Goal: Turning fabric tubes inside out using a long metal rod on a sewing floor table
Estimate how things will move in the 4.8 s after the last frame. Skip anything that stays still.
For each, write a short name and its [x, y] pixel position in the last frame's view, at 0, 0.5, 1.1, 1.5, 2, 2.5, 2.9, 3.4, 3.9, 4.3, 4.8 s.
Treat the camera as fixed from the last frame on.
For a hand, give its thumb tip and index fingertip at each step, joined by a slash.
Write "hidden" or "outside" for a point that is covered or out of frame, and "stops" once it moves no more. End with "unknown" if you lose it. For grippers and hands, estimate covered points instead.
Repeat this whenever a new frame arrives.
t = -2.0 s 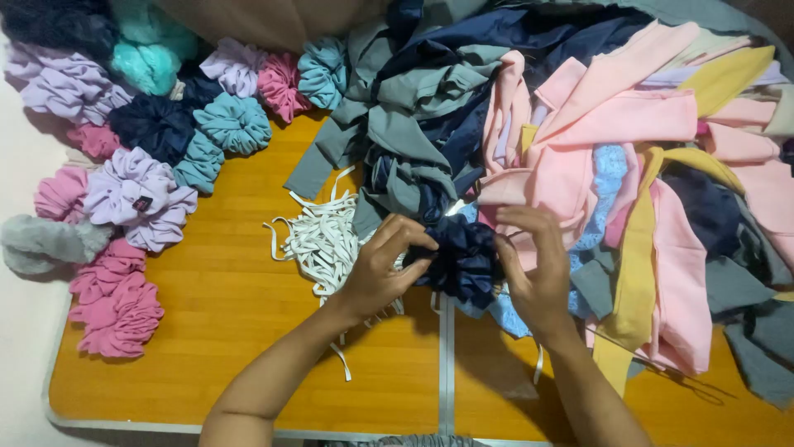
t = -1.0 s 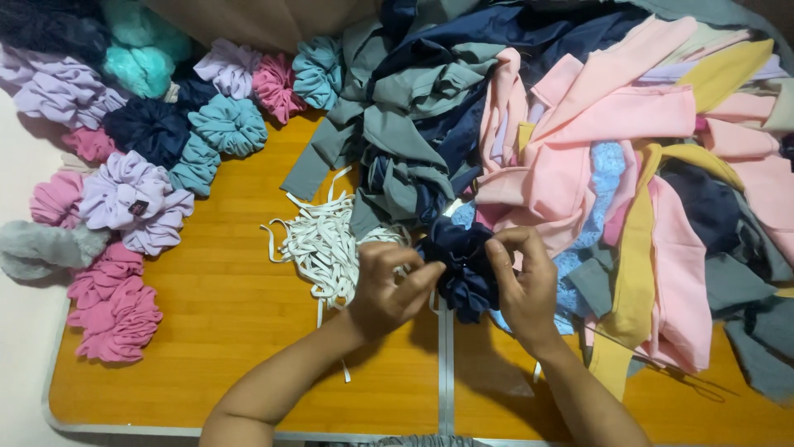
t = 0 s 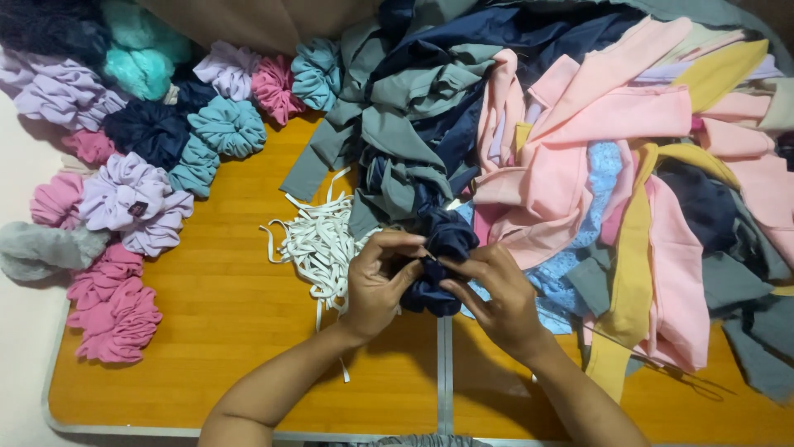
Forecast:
navy satin scrunchie: [440, 261] [452, 252] [452, 257] [453, 261] [452, 268] [436, 265] [439, 263] [459, 243] [449, 244] [468, 247] [451, 250]
left hand: [426, 260]/[421, 239] [445, 276]/[442, 270] [454, 274]/[452, 267] [446, 270]/[442, 265] [450, 261]/[449, 269] [415, 243]/[422, 264] [420, 256]/[425, 245] [445, 255]/[444, 253] [437, 257]/[429, 245] [449, 256]/[448, 252] [430, 264]/[423, 219]
right hand: [446, 275]/[446, 260] [471, 279]/[465, 278] [479, 274]/[468, 269] [478, 265]/[468, 261] [477, 255]/[464, 263] [446, 274]/[447, 245] [454, 265]/[451, 267] [470, 261]/[471, 243] [453, 283]/[460, 268] [467, 267]/[468, 257] [488, 251]/[526, 199]

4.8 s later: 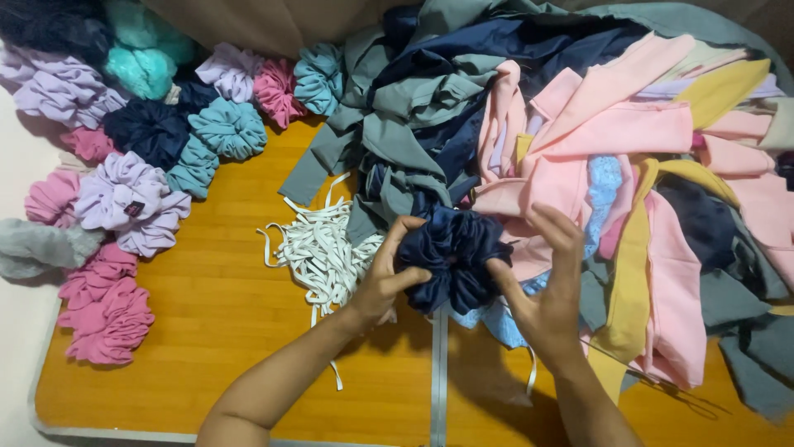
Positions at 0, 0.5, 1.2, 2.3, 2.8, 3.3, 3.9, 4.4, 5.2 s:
navy satin scrunchie: [454, 258] [472, 252] [449, 270] [450, 278] [451, 277] [435, 266] [441, 253] [255, 58] [245, 73]
left hand: [432, 272]/[426, 226] [465, 293]/[416, 234] [443, 259]/[428, 235] [453, 286]/[433, 219] [443, 273]/[435, 204] [401, 233]/[415, 213] [436, 275]/[434, 242] [266, 90]/[236, 54] [293, 93]/[275, 59]
right hand: [493, 261]/[533, 211] [488, 251]/[508, 204] [449, 285]/[472, 219] [478, 277]/[488, 222] [468, 271]/[481, 218] [459, 276]/[481, 200] [465, 263]/[494, 194] [523, 279]/[532, 237] [564, 310]/[564, 273]

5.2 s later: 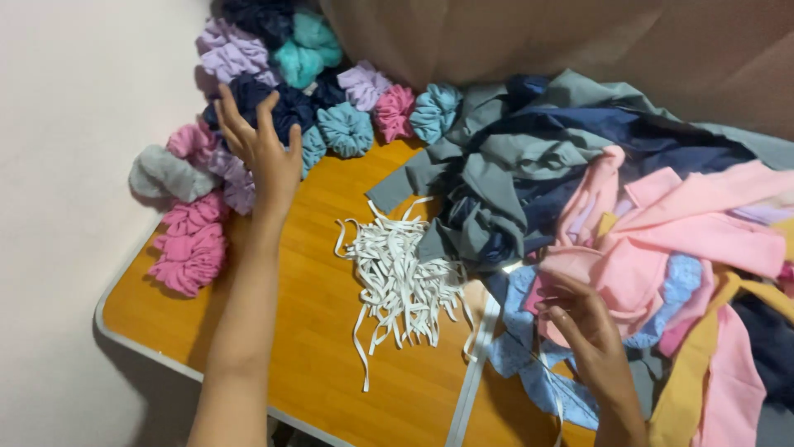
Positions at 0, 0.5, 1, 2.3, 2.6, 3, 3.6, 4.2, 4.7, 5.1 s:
navy satin scrunchie: [252, 109] [108, 197] stops
grey-green fabric tube: hidden [406, 187] [406, 187] [444, 219] [440, 232] [429, 244] [426, 199] [494, 236] [544, 263] [600, 233]
long thin metal rod: [627, 373] [627, 373] [609, 371] [585, 330] [585, 306] [588, 308] [589, 314] [591, 321] stops
navy satin fabric strip: hidden [381, 228] [381, 228] [381, 228] [381, 228] [381, 228] [381, 211] [384, 155] [357, 165] [357, 163]
left hand: [294, 127]/[277, 98] [423, 271]/[432, 242] [446, 277]/[442, 264] [448, 233]/[446, 192] [461, 269]/[469, 257] [432, 288]/[448, 284] [438, 260]/[434, 228] [401, 180]/[407, 167] [368, 174]/[362, 173] [394, 203]/[393, 173]
right hand: [554, 311]/[551, 277] [522, 337]/[517, 329] [520, 331]/[517, 325] [506, 278]/[508, 250] [523, 252]/[512, 217] [501, 263]/[484, 230] [435, 189]/[441, 187] unknown

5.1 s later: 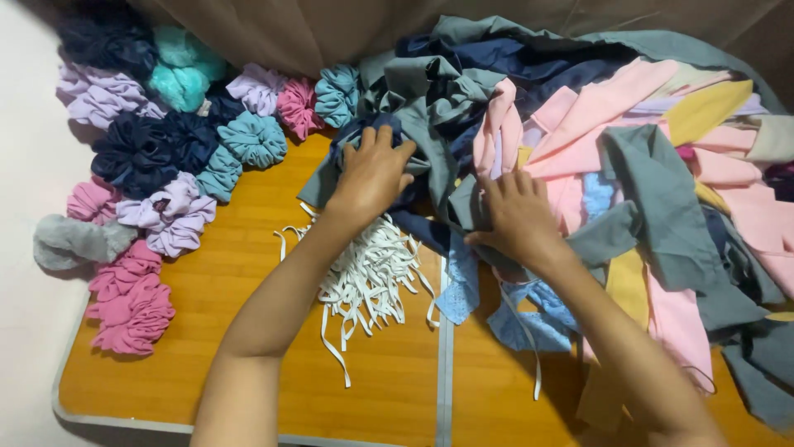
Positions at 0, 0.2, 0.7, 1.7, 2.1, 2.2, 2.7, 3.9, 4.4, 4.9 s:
grey-green fabric tube: [614, 226] [612, 228] [655, 168] [668, 121] [641, 212] [646, 210] [638, 207] [574, 275] [494, 222] [415, 172]
left hand: [409, 183]/[410, 153] [401, 202]/[402, 162] [389, 186]/[397, 146] [390, 186]/[401, 149] [391, 188]/[397, 152] [392, 189]/[400, 154] [420, 182]/[427, 155] [430, 194]/[414, 150] [438, 191]/[437, 188] [414, 185]/[408, 158]
right hand: [474, 238]/[489, 188] [501, 216]/[491, 192] [729, 154]/[762, 92] [659, 106]/[631, 87] [556, 175]/[560, 131] [496, 184]/[523, 130] [465, 175]/[474, 171] [693, 228]/[710, 223] [515, 212]/[533, 150] [452, 207]/[439, 151]

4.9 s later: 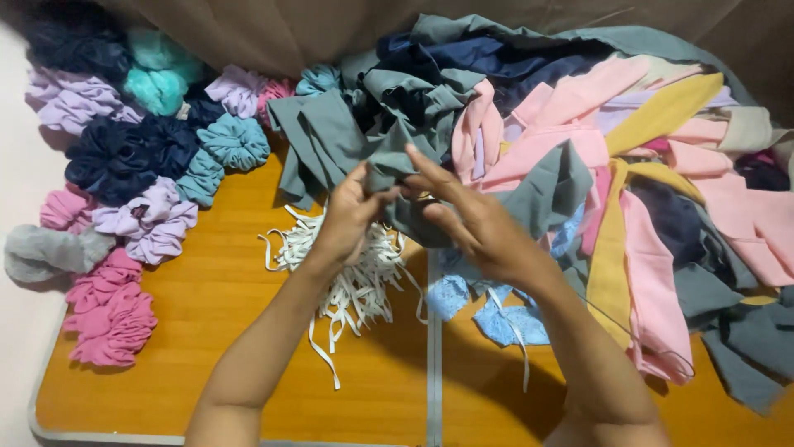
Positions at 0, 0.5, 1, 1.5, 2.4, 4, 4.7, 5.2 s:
grey-green fabric tube: [395, 174] [359, 167] [361, 178] [357, 181] [353, 176] [343, 166] [339, 170] [337, 180]
long thin metal rod: [595, 308] [595, 308] [595, 308] [595, 308] [595, 308] hidden [526, 233] [403, 188]
left hand: [395, 187]/[388, 161] [351, 195]/[321, 169] [385, 218]/[418, 229] [425, 283]/[446, 237] [324, 223]/[320, 170] [385, 238]/[393, 227] [401, 248]/[397, 236] [437, 276]/[424, 258]
right hand: [431, 207]/[417, 153] [449, 248]/[471, 242] [453, 289]/[460, 279] [512, 315]/[518, 310] [512, 291]/[513, 286] [686, 404]/[673, 381] [535, 285]/[535, 243] [449, 285]/[451, 252]

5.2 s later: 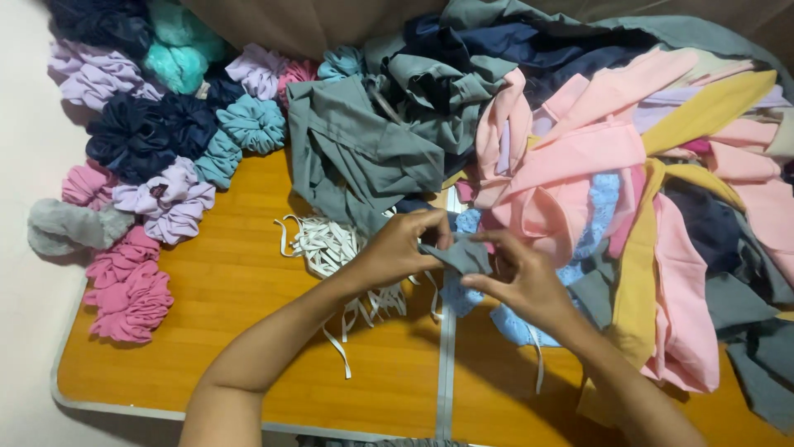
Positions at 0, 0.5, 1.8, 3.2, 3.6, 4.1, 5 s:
long thin metal rod: [428, 174] [436, 197] [522, 292] [519, 293] stops
left hand: [458, 267]/[446, 248] [433, 268]/[432, 260] [431, 271]/[432, 255] [418, 268]/[413, 248] [418, 271]/[413, 258] [423, 273]/[415, 259] [441, 272]/[436, 265]
right hand: [469, 277]/[472, 244] [497, 267]/[493, 269] [612, 335]/[584, 306] [622, 342]/[591, 325] [620, 344]/[585, 324] [622, 348]/[587, 321] [614, 339]/[584, 323]

